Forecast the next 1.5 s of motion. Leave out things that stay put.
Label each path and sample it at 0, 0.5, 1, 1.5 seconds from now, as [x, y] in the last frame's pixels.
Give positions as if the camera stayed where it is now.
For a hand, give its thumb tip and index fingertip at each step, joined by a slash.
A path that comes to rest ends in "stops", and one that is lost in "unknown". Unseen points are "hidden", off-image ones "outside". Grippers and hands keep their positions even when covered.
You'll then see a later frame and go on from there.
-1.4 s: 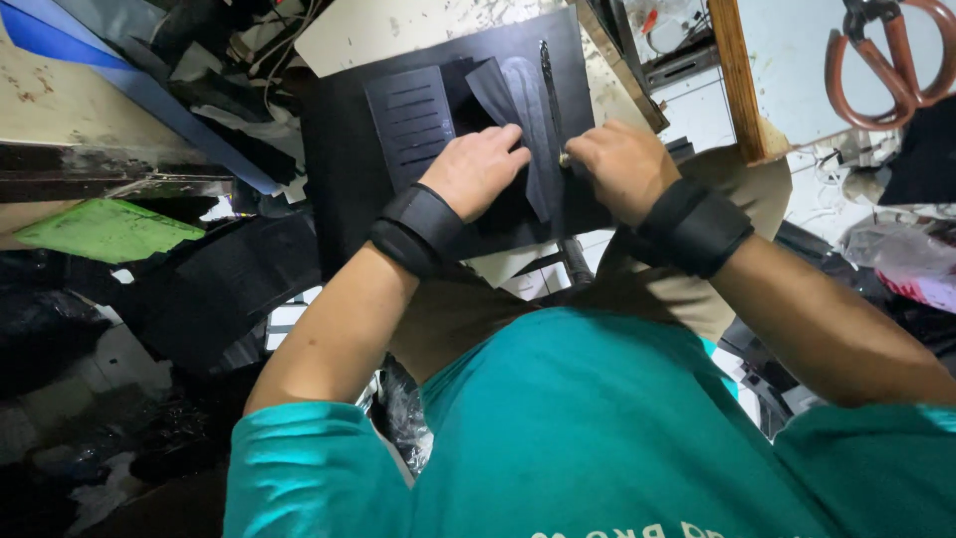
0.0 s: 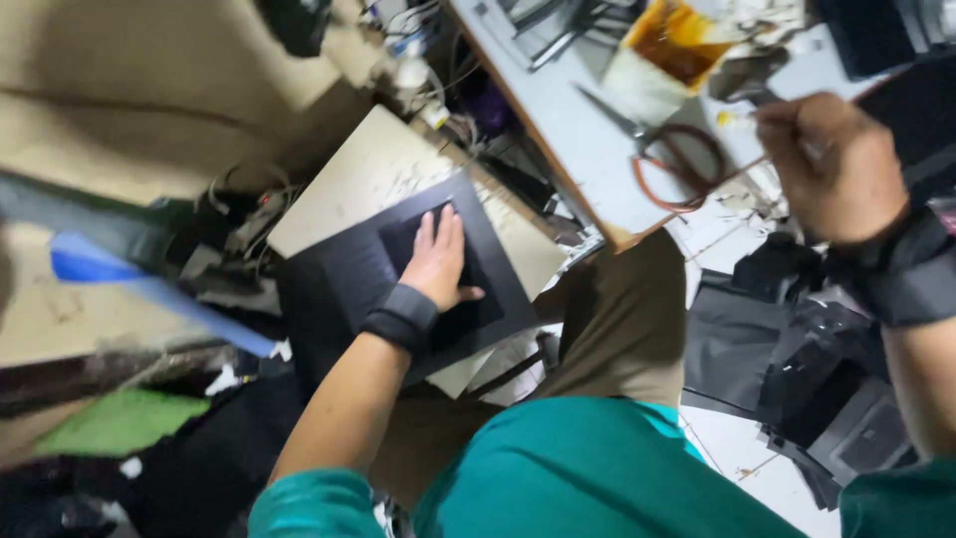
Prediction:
small whitish stub: [751, 114] [760, 7] hidden hidden
left hand: [478, 299]/[455, 217] [476, 286]/[439, 207] [314, 334]/[277, 338] [327, 354]/[296, 360]
right hand: [767, 129]/[763, 125] [770, 18]/[768, 12] outside [510, 240]/[500, 218]

